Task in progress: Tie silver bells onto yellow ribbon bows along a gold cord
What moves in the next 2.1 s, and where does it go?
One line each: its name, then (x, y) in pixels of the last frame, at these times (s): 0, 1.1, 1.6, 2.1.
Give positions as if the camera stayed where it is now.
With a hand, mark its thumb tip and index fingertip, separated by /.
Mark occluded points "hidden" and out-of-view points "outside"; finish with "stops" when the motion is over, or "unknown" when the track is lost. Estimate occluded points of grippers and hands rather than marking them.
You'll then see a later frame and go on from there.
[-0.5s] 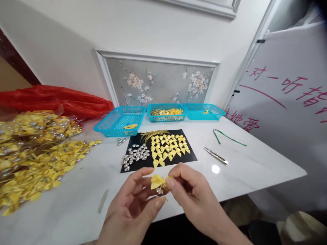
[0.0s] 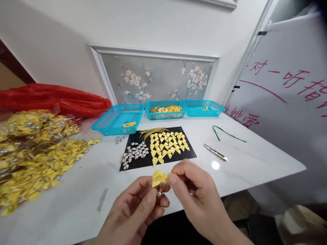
yellow ribbon bow with silver bells: (161, 180) (157, 195) (158, 198) (159, 202)
right hand: (171, 176)/(171, 189) (165, 190)/(168, 204) (153, 212)/(161, 220) (169, 181)/(161, 193)

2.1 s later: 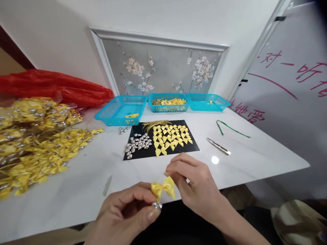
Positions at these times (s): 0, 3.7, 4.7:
yellow ribbon bow with silver bells: (162, 189) (153, 202) (164, 180)
left hand: (161, 204)/(155, 206) (155, 194)/(150, 177) (163, 179)/(166, 180)
right hand: (173, 170)/(165, 181) (165, 187)/(154, 181) (177, 175)/(171, 181)

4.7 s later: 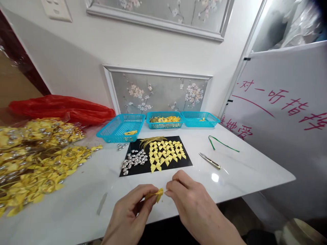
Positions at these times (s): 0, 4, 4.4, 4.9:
yellow ribbon bow with silver bells: (158, 194) (157, 184) stops
gold cord loop: hidden (153, 128) (175, 169) (165, 189)
left hand: (158, 194)/(161, 195) (157, 123)/(156, 123) (172, 164)/(172, 167) (163, 194)/(164, 193)
right hand: (171, 189)/(166, 196) (184, 177)/(177, 172) (183, 179)/(179, 165) (168, 185)/(163, 198)

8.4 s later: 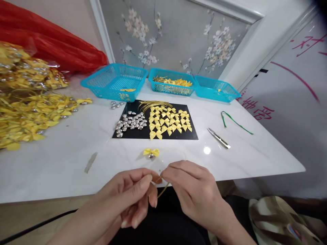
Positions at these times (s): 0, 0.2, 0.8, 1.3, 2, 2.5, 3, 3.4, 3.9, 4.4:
yellow ribbon bow with silver bells: (151, 153) (151, 153) (151, 153) (151, 153) (141, 154) (139, 157) (143, 161) (142, 163) (144, 163) (141, 160)
gold cord loop: (163, 191) (165, 193) (154, 182) (138, 166) (131, 162) (132, 179) (141, 180) (143, 184) (144, 180) (140, 179)
left hand: (157, 176)/(159, 187) (161, 185)/(159, 172) (152, 172)/(155, 178) (141, 155)/(141, 161) (134, 149)/(135, 156) (129, 161)/(131, 168) (139, 168)/(139, 177) (137, 171)/(137, 177) (137, 170)/(139, 173) (138, 163)/(135, 167)
right hand: (172, 175)/(158, 182) (170, 176)/(159, 181) (164, 173)/(154, 178) (159, 152)/(157, 156) (158, 150)/(152, 152) (152, 154)/(148, 159) (155, 160)/(148, 165) (148, 169)/(144, 169) (149, 164)/(145, 171) (147, 159)/(145, 166)

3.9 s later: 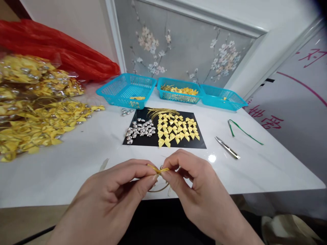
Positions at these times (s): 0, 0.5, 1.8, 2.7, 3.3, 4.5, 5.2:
yellow ribbon bow with silver bells: (159, 171) (157, 168) (152, 168) (156, 169) (158, 168) (156, 172) (156, 173)
gold cord loop: (159, 189) (157, 187) (146, 196) (156, 182) (158, 183) stops
left hand: (153, 178)/(153, 180) (155, 170)/(151, 174) (144, 174)/(145, 177) (153, 167)/(153, 173) (154, 168)/(154, 175) (154, 171)/(153, 177) (155, 179)/(152, 184)
right hand: (165, 172)/(162, 180) (164, 167)/(162, 175) (160, 188)/(146, 188) (175, 178)/(159, 174) (177, 181)/(160, 176) (174, 174)/(156, 177) (172, 173)/(155, 178)

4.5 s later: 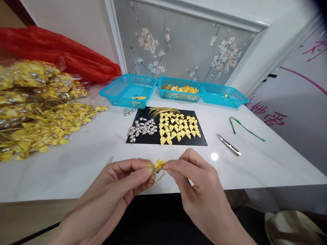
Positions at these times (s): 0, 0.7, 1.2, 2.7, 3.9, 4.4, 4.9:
yellow ribbon bow with silver bells: (158, 166) (158, 168) (158, 170) (149, 163) (114, 148) (146, 164) (150, 166)
gold cord loop: (160, 177) (160, 179) (161, 180) (150, 187) (119, 165) (142, 191) (151, 182)
left hand: (156, 165)/(155, 171) (157, 173)/(155, 178) (160, 173)/(156, 183) (146, 168)/(151, 173) (113, 156)/(115, 162) (139, 168)/(138, 178) (143, 166)/(141, 172)
right hand: (175, 168)/(158, 171) (174, 168)/(157, 172) (177, 169)/(158, 172) (164, 171)/(153, 172) unknown

